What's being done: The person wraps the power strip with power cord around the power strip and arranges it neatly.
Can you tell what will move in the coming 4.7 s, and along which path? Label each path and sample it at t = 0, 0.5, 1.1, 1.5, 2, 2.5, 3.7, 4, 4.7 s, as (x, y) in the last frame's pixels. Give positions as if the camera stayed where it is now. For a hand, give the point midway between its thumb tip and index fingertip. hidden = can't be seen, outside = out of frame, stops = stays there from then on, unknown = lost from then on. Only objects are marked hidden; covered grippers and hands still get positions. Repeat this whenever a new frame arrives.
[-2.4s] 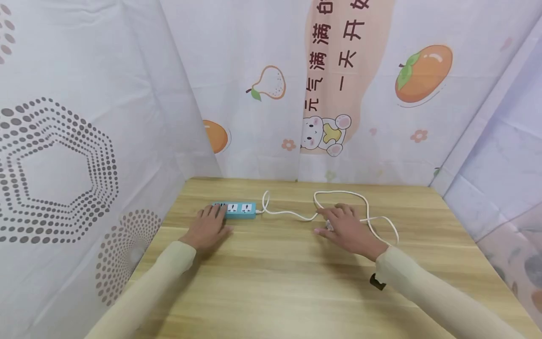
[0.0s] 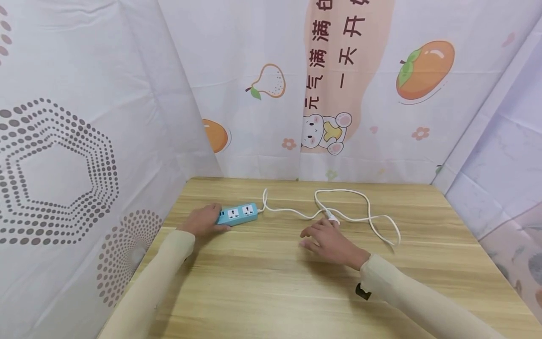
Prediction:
blue power strip with white cord: (235, 214) (235, 214) (244, 209) (258, 209) (267, 209) (258, 203) (273, 209) stops
left hand: (221, 224) (222, 225) (233, 221) (245, 222) (256, 222) (247, 216) (262, 215) (265, 216) (258, 211)
right hand: (300, 243) (298, 243) (292, 241) (293, 236) (297, 238) (307, 230) (292, 208) (289, 214) (303, 205)

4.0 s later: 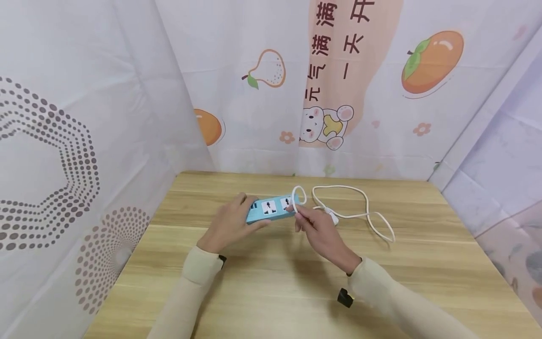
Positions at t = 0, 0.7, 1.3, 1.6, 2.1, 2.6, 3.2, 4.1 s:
left hand: (262, 215) (255, 210) (266, 214) (266, 217) (263, 212) (259, 207) (264, 210) (264, 226)
right hand: (289, 213) (304, 205) (297, 210) (294, 218) (291, 217) (291, 219) (292, 219) (293, 234)

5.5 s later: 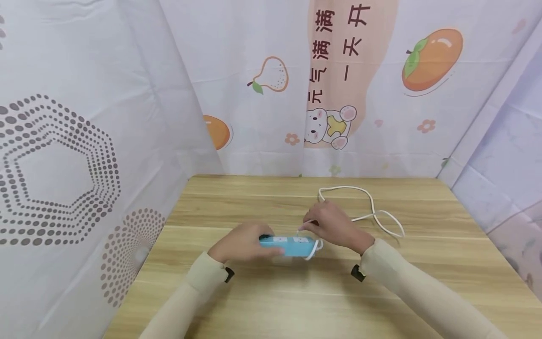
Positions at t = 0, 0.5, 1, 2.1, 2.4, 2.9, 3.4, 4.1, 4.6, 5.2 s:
blue power strip with white cord: (285, 246) (280, 226) (278, 210) (275, 205) (275, 205) (279, 207) (282, 215) (288, 232) (293, 239) (291, 235)
left hand: (276, 252) (271, 234) (270, 218) (269, 210) (270, 210) (272, 213) (274, 219) (282, 238) (286, 247) (283, 242)
right hand: (300, 231) (299, 221) (305, 217) (304, 220) (302, 219) (299, 223) (302, 227) (306, 228) (305, 228) (304, 224)

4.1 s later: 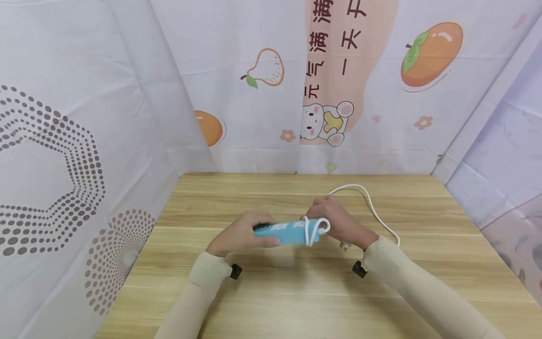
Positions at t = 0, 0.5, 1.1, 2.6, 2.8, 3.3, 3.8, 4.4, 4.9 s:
blue power strip with white cord: (285, 234) (290, 241) (288, 236) (274, 211) (266, 203) (261, 195) (258, 193) (262, 196) (263, 198)
left hand: (279, 240) (283, 249) (279, 244) (263, 221) (256, 214) (252, 208) (251, 206) (259, 204) (257, 206)
right hand: (303, 228) (302, 229) (301, 224) (298, 216) (299, 217) (299, 221) (290, 224) (297, 210) (299, 206)

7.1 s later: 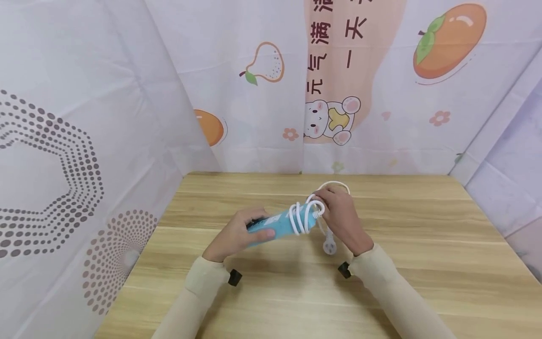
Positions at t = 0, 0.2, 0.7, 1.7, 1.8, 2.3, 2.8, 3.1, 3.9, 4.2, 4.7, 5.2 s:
blue power strip with white cord: (279, 225) (281, 232) (290, 243) (277, 214) (276, 212) (277, 210) (262, 198) (264, 199) (273, 209) (277, 218) (287, 247) (293, 255)
left hand: (272, 233) (275, 240) (281, 252) (268, 225) (268, 224) (267, 224) (255, 210) (259, 212) (268, 216) (270, 224) (280, 254) (286, 264)
right hand: (311, 199) (308, 205) (304, 213) (291, 214) (291, 213) (296, 222) (292, 225) (295, 225) (295, 224) (296, 227) (300, 228) (302, 228)

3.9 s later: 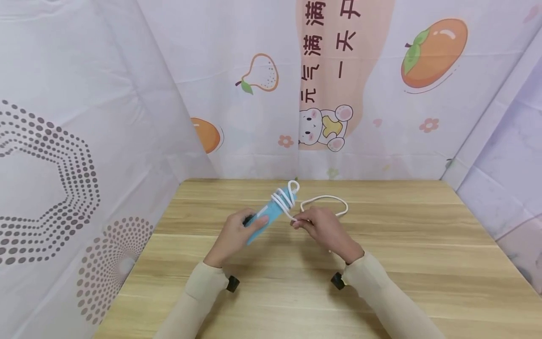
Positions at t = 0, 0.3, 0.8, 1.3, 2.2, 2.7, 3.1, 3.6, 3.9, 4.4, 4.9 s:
blue power strip with white cord: (268, 214) (273, 223) (282, 251) (288, 259) (285, 239) (278, 229) (274, 219) (273, 221) (270, 220) (268, 214) (270, 213)
left hand: (263, 221) (266, 228) (276, 258) (282, 268) (277, 248) (271, 238) (263, 232) (263, 234) (261, 232) (259, 229) (262, 227)
right hand: (291, 228) (291, 232) (295, 232) (298, 232) (292, 231) (292, 225) (293, 224) (297, 231) (299, 233) (299, 235) (300, 238)

